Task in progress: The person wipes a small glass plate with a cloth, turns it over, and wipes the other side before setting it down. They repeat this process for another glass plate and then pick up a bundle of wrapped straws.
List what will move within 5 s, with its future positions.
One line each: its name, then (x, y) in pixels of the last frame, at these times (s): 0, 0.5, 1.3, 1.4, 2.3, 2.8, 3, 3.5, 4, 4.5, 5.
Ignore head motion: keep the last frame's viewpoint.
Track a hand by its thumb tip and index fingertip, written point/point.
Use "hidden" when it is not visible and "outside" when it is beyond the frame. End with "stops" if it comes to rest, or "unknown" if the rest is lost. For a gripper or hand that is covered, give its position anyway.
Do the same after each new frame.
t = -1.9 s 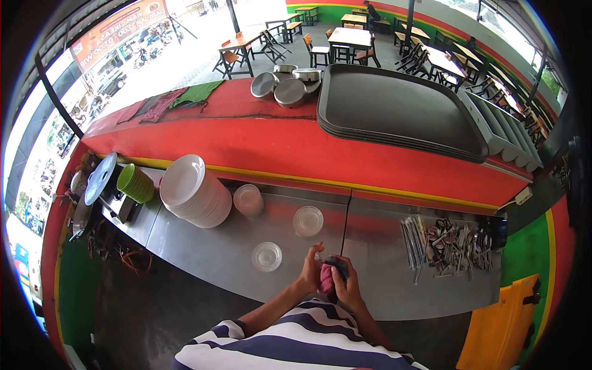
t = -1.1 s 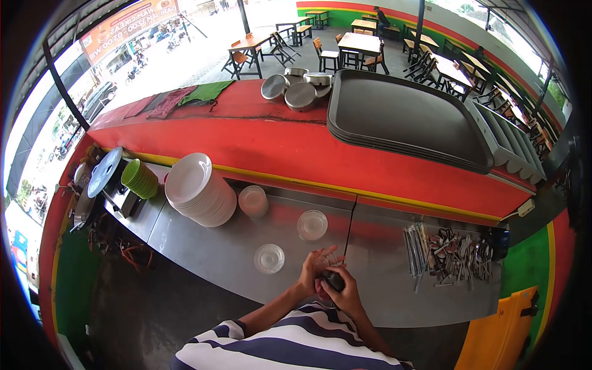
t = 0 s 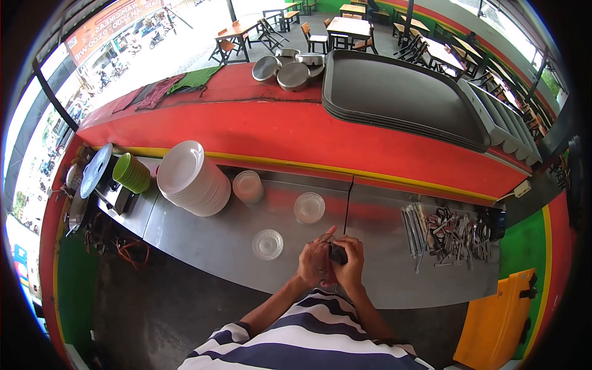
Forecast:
pink and black cloth: (335, 259) (329, 274) (326, 282) (325, 283) (274, 277) (265, 275) (264, 274) (266, 272) (300, 267) (354, 260) (360, 259)
small glass plate: (325, 259) (322, 265) (312, 258) (314, 261) (266, 261) (266, 247) (266, 247) (267, 244) stops
left hand: (315, 240)/(335, 229) (321, 248)/(342, 241) (293, 242)/(316, 233) (298, 246)/(314, 238) (249, 253)/(251, 246) (250, 252)/(251, 241) (251, 252)/(250, 241) (254, 252)/(250, 239) (269, 242)/(264, 232) (315, 222)/(316, 208) (314, 221)/(318, 212)
right hand: (332, 256)/(336, 243) (323, 265)/(327, 254) (333, 262)/(334, 258) (329, 264)/(330, 260) (275, 264)/(280, 262) (269, 261)/(276, 259) (269, 260)/(276, 258) (270, 259)/(276, 256) (323, 256)/(311, 256) (374, 254)/(364, 249) (379, 250)/(369, 246)

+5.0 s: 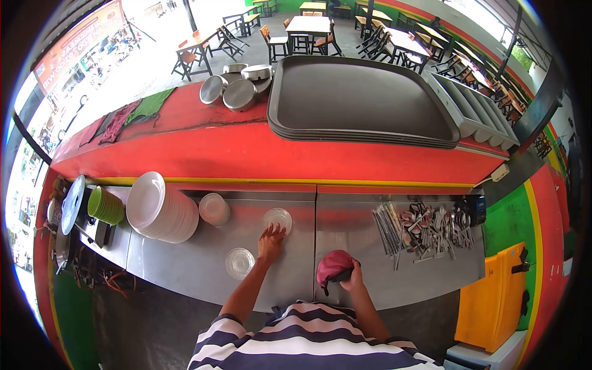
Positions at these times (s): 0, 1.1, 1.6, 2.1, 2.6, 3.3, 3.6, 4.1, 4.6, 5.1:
pink and black cloth: (334, 268) (279, 265) (246, 267) (247, 255) (247, 270) (238, 264) (223, 284) (241, 273) (228, 294) (237, 305)
small glass plate: (277, 222) (267, 263) (246, 269) (234, 263) (234, 270) (229, 270) (231, 271) (225, 280) (236, 287) (227, 300)
left hand: (282, 237)/(285, 227) (257, 258)/(264, 258) (237, 266)/(243, 268) (221, 258)/(235, 257) (219, 262)/(237, 259) (211, 260)/(231, 258) (204, 263)/(229, 264) (204, 275)/(224, 267) (222, 279)/(240, 278) (207, 280)/(222, 288)
right hand: (352, 257)/(342, 254) (278, 272)/(290, 255) (245, 263)/(252, 252) (247, 251)/(253, 243) (245, 272)/(248, 253) (235, 262)/(237, 245) (220, 290)/(215, 271) (238, 266)/(242, 257) (228, 291)/(223, 276) (227, 297)/(232, 295)

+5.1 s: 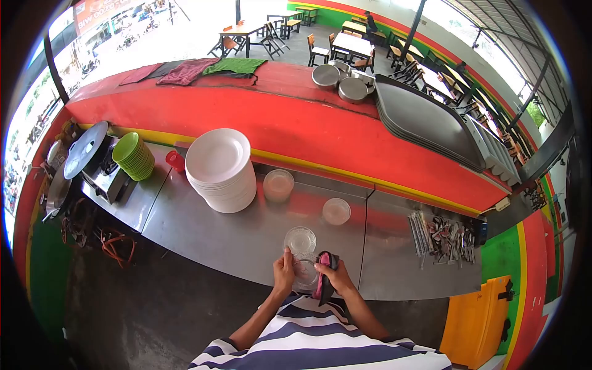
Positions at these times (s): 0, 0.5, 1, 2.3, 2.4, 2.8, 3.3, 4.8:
pink and black cloth: (325, 275) (305, 286) (305, 268) (318, 274) (320, 285) (322, 278) (317, 272) (331, 246)
small glass plate: (304, 272) (303, 263) (293, 266) (313, 262) (313, 263) (302, 260) (301, 256) (300, 241)
left hand: (287, 250)/(298, 260) (293, 249)/(311, 249) (285, 252)/(303, 242) (310, 261)/(320, 243) (306, 257)/(315, 244) (292, 249)/(300, 242) (295, 245)/(298, 237) (327, 206)/(323, 199)
right hand: (316, 265)/(318, 265) (299, 285)/(300, 267) (305, 272)/(307, 259) (317, 279)/(320, 270) (316, 283)/(317, 275) (323, 268)/(319, 271) (317, 261)/(317, 268) (342, 217)/(339, 226)

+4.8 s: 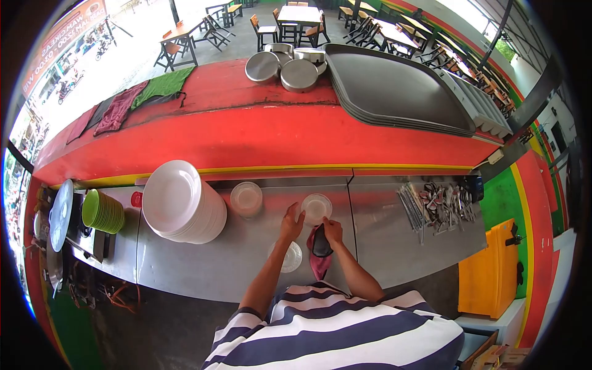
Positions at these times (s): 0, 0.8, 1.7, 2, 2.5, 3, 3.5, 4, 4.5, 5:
pink and black cloth: (320, 250) (322, 246) (327, 268) (328, 268) (332, 280) (326, 257) (324, 250) (324, 247) (326, 254) (332, 265)
small glass plate: (315, 208) (319, 209) (292, 244) (299, 266) (308, 260) (315, 222) (316, 211) stops
left hand: (303, 212)/(297, 204) (309, 213)/(294, 200) (268, 236)/(289, 219) (281, 254)/(299, 239) (293, 249)/(303, 240) (306, 222)/(301, 218) (305, 214)/(295, 211) (307, 211)/(299, 207) (301, 272)/(292, 238) (301, 267)/(289, 239)
right hand: (323, 217)/(323, 226) (330, 224)/(325, 230) (322, 243)/(320, 254) (337, 244)/(330, 246) (328, 258)/(327, 260) (326, 230)/(323, 232) (325, 220)/(326, 224) (326, 214)/(326, 222) (337, 239)/(335, 240) (350, 257)/(341, 255)

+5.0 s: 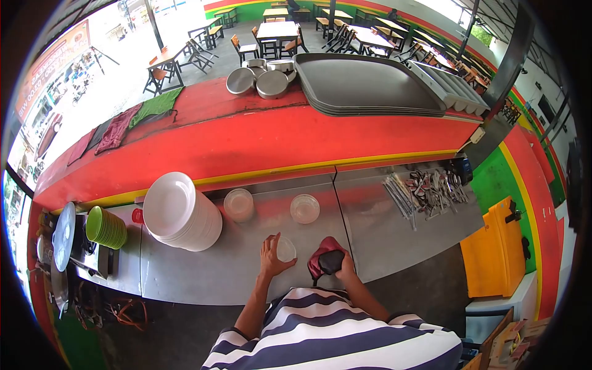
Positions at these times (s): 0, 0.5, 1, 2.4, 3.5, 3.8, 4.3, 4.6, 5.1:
pink and black cloth: (327, 258) (294, 260) (286, 273) (287, 269) (315, 241) (316, 239) (316, 237) (319, 244) (314, 255)
small glass plate: (283, 250) (287, 259) (286, 269) (288, 282) (303, 213) (304, 207) stops
left hand: (295, 260)/(280, 233) (283, 244)/(304, 232) (276, 253)/(296, 242) (272, 266)/(281, 269) (290, 213)/(286, 210) (293, 208)/(285, 204) (293, 204)/(284, 204) (294, 241)/(276, 222) (295, 263)/(280, 236)
right hand: (343, 248)/(335, 248) (299, 264)/(298, 248) (288, 277)/(286, 252) (302, 281)/(288, 273) (313, 219)/(312, 224) (314, 214)/(314, 220) (316, 211)/(317, 218) (319, 234)/(324, 233) (313, 253)/(319, 245)

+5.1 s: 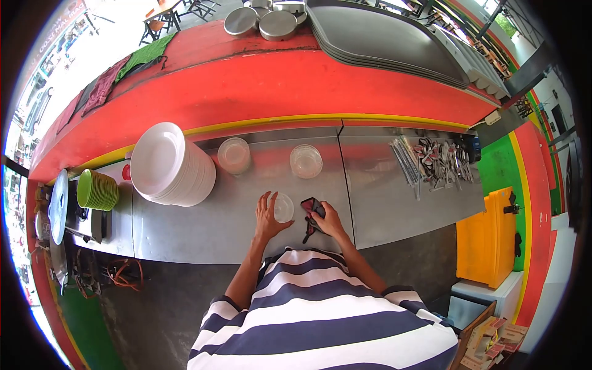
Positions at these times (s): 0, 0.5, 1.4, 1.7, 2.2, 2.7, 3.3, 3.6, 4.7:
pink and black cloth: (313, 215) (326, 228) (298, 238) (320, 257) (364, 303) (346, 339) (354, 337) (368, 322) (352, 334)
small glass plate: (280, 208) (261, 203) (299, 252) (323, 265) (353, 299) (339, 332) (347, 325) (339, 324) (330, 313)
left hand: (291, 222)/(277, 193) (256, 206)/(260, 185) (287, 244)/(306, 232) (322, 261)/(330, 258) (343, 297)/(358, 295) (333, 325)/(345, 325) (340, 327)/(349, 321) (329, 332)/(337, 319) (318, 323)/(326, 314)
right hand: (311, 212)/(318, 204) (334, 212)/(333, 210) (299, 263)/(297, 242) (331, 246)/(327, 250) (374, 291)/(367, 291) (341, 340)/(341, 335) (348, 341)/(350, 336) (363, 317)/(366, 314) (345, 319)/(341, 318)

